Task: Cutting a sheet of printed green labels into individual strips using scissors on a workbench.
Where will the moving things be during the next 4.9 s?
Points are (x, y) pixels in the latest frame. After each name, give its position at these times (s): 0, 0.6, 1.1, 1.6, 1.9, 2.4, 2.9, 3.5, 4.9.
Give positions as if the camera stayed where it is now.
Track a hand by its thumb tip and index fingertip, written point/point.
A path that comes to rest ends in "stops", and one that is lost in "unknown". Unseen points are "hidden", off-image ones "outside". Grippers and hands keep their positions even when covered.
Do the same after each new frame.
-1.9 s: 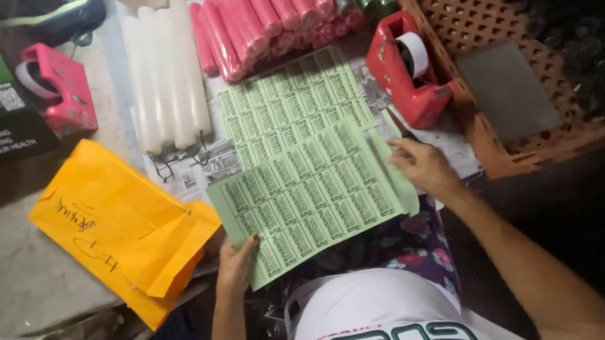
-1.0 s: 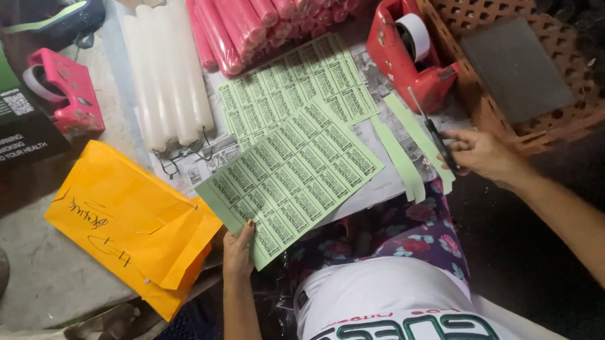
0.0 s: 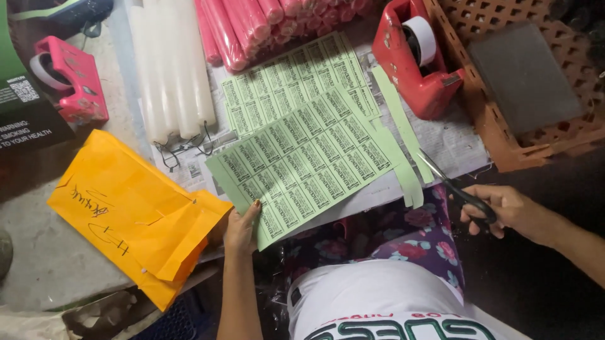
black-handled scissors: (456, 190) (438, 194) (438, 181) (437, 182) (438, 182) (439, 184) (434, 186) (436, 189) (440, 171)
green printed label sheet: (302, 167) (301, 156) (309, 155) (310, 155) (310, 155) (313, 157) (313, 159) (321, 166) (341, 179)
left hand: (257, 205)/(256, 199) (258, 203)/(255, 199) (263, 202)/(247, 205) (264, 203)/(240, 212) (264, 204)/(242, 211) (266, 204)/(264, 199) (267, 207)/(258, 201) (274, 211)/(274, 208) (285, 220)/(276, 218)
right hand: (465, 208)/(458, 211) (453, 215)/(436, 206) (481, 188)/(435, 195) (479, 187)/(435, 193) (481, 186)/(433, 191) (480, 188)/(435, 195) (441, 207)/(438, 206) (438, 206)/(437, 205) (445, 194)/(430, 184)

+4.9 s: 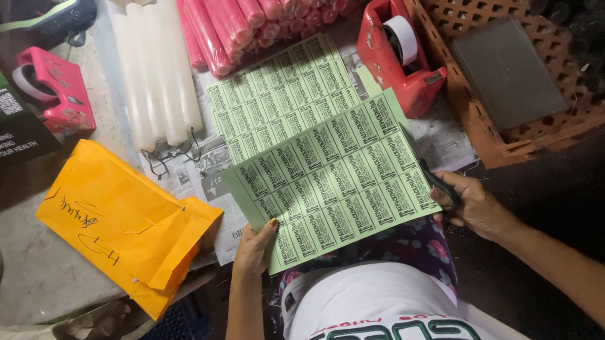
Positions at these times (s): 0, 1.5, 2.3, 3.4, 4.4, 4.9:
black-handled scissors: (427, 170) (400, 126) (309, 124) (268, 94) (436, 210) (419, 187)
green printed label sheet: (331, 180) (326, 176) (214, 144) (273, 180) (266, 159) (287, 146)
left hand: (275, 224)/(267, 221) (270, 208)/(270, 207) (224, 241)/(217, 217) (216, 199)/(215, 196) (229, 213)/(217, 216) (244, 203)/(230, 207)
right hand: (432, 193)/(418, 183) (398, 138)/(401, 139) (292, 153)/(295, 142) (286, 110)/(274, 98) (438, 234)/(422, 215) (424, 216)/(407, 194)

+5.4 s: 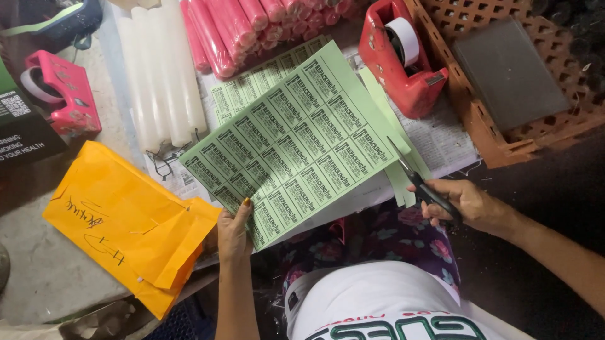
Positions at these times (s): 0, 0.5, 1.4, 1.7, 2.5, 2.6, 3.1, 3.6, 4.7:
black-handled scissors: (421, 185) (419, 187) (423, 184) (431, 190) (432, 172) (430, 167) (417, 146) (410, 135) (370, 169)
green printed label sheet: (292, 146) (293, 149) (310, 163) (317, 162) (338, 175) (338, 177) (337, 176) (337, 172) (289, 98)
left hand: (249, 203)/(236, 206) (251, 204)/(236, 208) (261, 209)/(257, 207) (267, 209)/(263, 206) (277, 214)/(278, 210) (279, 216)/(280, 214) (286, 205)/(285, 205) (284, 202)/(283, 201) (289, 145)/(272, 123)
right hand: (429, 213)/(409, 189) (424, 215)/(409, 192) (427, 210)/(421, 207) (427, 211)/(419, 202) (434, 194)/(422, 195) (436, 186)/(426, 192) (407, 163)/(408, 168) (395, 144)/(397, 150) (392, 193)/(378, 164)

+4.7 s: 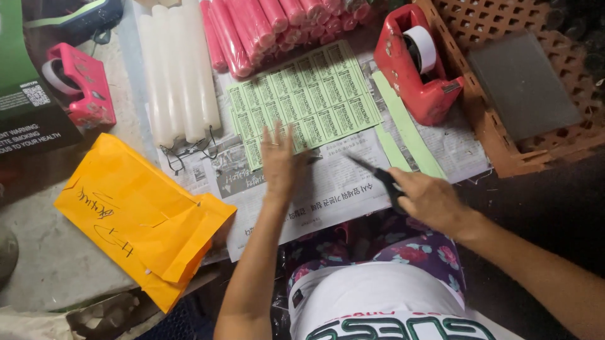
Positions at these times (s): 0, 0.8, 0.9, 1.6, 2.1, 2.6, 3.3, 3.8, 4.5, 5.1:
black-handled scissors: (381, 175) (397, 173) (398, 169) (448, 139) (437, 149) (406, 162) (406, 159) (415, 164) (396, 174) (396, 177)
green printed label sheet: (304, 102) (304, 106) (304, 106) (304, 106) (304, 106) (310, 103) (294, 120) (294, 121) (287, 120) (281, 121)
green paper strip: hidden (419, 179) (419, 171) (415, 151) (410, 147) stops
left hand: (302, 148)/(287, 125) (308, 167)/(314, 151) (325, 172)/(328, 160) (414, 158)/(406, 160) (306, 134)/(308, 118) (267, 121)/(232, 123) (251, 135)/(221, 134) (220, 132)/(230, 117) (257, 140)/(225, 130) (265, 175)/(252, 172)
right hand: (402, 199)/(390, 171) (435, 177)/(407, 160) (432, 176)/(405, 158) (452, 161)/(447, 134) (456, 171)/(444, 142) (423, 186)/(407, 157) (403, 184)/(405, 157) (409, 190)/(410, 170) (393, 200)/(395, 175) (394, 204)/(395, 178)

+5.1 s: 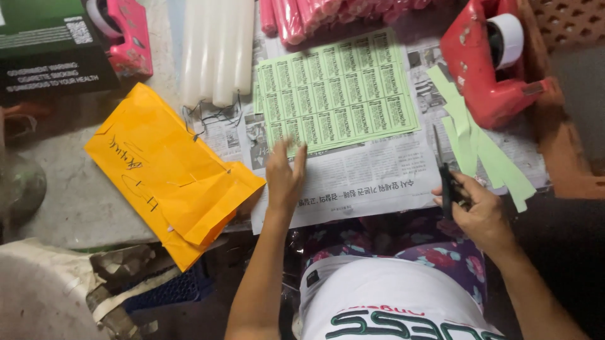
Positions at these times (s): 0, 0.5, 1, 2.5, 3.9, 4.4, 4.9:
black-handled scissors: (444, 174) (438, 170) (433, 170) (400, 167) (518, 215) (516, 209) (510, 205)
green printed label sheet: hidden hidden hidden (322, 194) (333, 171) (359, 136) (352, 138)
yellow-orange envelope: (170, 173) (159, 173) (158, 165) (170, 176) stops
left hand: (305, 149)/(291, 144) (217, 203)/(211, 179) (216, 188)/(210, 182) (374, 151)/(375, 156) (282, 212)/(278, 205) (301, 179)/(296, 180) (297, 181)/(276, 176)
right hand: (436, 201)/(442, 175) (432, 196)/(437, 171) (431, 195)/(438, 171) (400, 198)/(408, 163) (527, 252)/(515, 218) (523, 240)/(496, 219) (511, 232)/(501, 226)

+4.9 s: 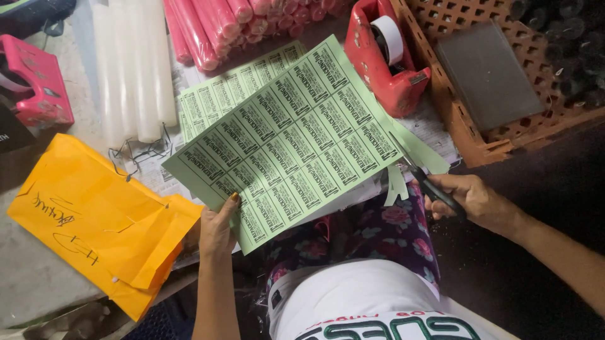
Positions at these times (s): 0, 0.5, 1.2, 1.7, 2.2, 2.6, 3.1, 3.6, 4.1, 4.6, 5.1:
black-handled scissors: (425, 182) (421, 184) (423, 185) (430, 185) (419, 166) (414, 161) (402, 141) (393, 121) (327, 148) (295, 80) hidden
green printed label sheet: (285, 147) (284, 150) (296, 159) (308, 166) (318, 175) (318, 178) (315, 174) (308, 170) (240, 112) (235, 144) (254, 148)
left hand: (235, 199)/(220, 198) (235, 201)/(227, 200) (243, 205)/(242, 195) (252, 208)/(249, 192) (258, 212)/(257, 196) (261, 205)/(261, 196) (260, 209)/(259, 202) (255, 202)/(254, 200) (236, 213)/(232, 198) (72, 246)/(142, 176) (187, 202)/(192, 192)
right hand: (430, 207)/(424, 203) (427, 212)/(412, 190) (424, 210)/(421, 206) (425, 208)/(418, 198) (426, 185)/(418, 188) (415, 172)/(414, 176) (396, 150)/(396, 155) (390, 139)/(391, 135) (317, 149)/(321, 144) (307, 134)/(286, 90) unknown

